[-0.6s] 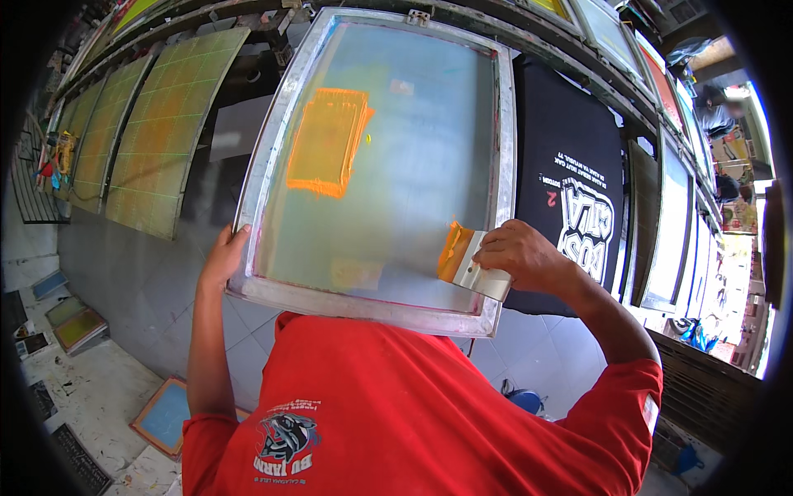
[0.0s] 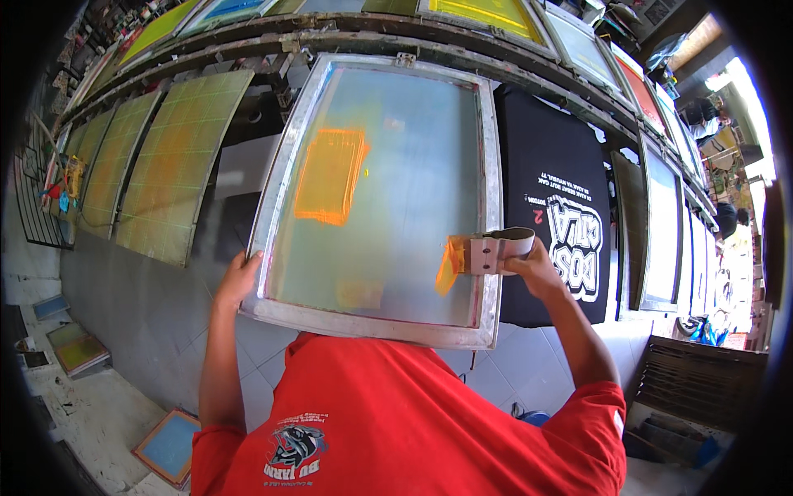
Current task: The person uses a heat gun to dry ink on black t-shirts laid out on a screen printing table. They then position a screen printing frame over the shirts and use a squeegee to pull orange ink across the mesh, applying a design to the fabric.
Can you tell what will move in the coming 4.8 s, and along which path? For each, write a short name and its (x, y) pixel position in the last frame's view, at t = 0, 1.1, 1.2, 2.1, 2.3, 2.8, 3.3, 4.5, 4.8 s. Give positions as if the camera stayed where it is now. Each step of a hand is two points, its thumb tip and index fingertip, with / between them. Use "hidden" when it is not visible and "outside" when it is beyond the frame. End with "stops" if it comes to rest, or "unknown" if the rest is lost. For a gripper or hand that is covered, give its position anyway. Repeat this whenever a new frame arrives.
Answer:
aluminum screen printing frame with orange ink: (384, 192) (386, 182) (385, 183) (381, 183) (380, 183) (377, 178) (379, 171) (374, 178) (373, 176)
metal-handled squeegee with orange ink: (491, 253) (499, 284) (495, 284) (479, 235) (409, 182) (330, 143) (336, 180) (332, 186) (325, 223)
left hand: (260, 252)/(261, 253) (277, 254)/(275, 258) (277, 255)/(275, 261) (283, 255)/(283, 255) (286, 254)/(285, 257) stops
right hand: (501, 264)/(498, 244) (506, 304)/(513, 281) (503, 303)/(508, 280) (490, 249)/(492, 226) (417, 184)/(429, 170) (342, 150)/(343, 139) (342, 193)/(337, 178) (349, 193)/(343, 185) (339, 233)/(333, 218)

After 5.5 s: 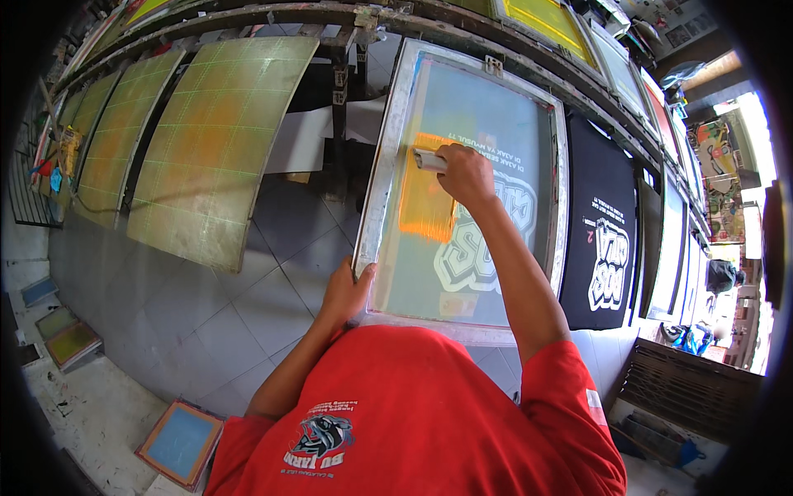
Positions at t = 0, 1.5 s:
aluminum screen printing frame with orange ink: (468, 186) (481, 198)
metal-handled squeegee with orange ink: (431, 160) (510, 241)
right hand: (448, 170)/(443, 160) (520, 257)/(517, 246)

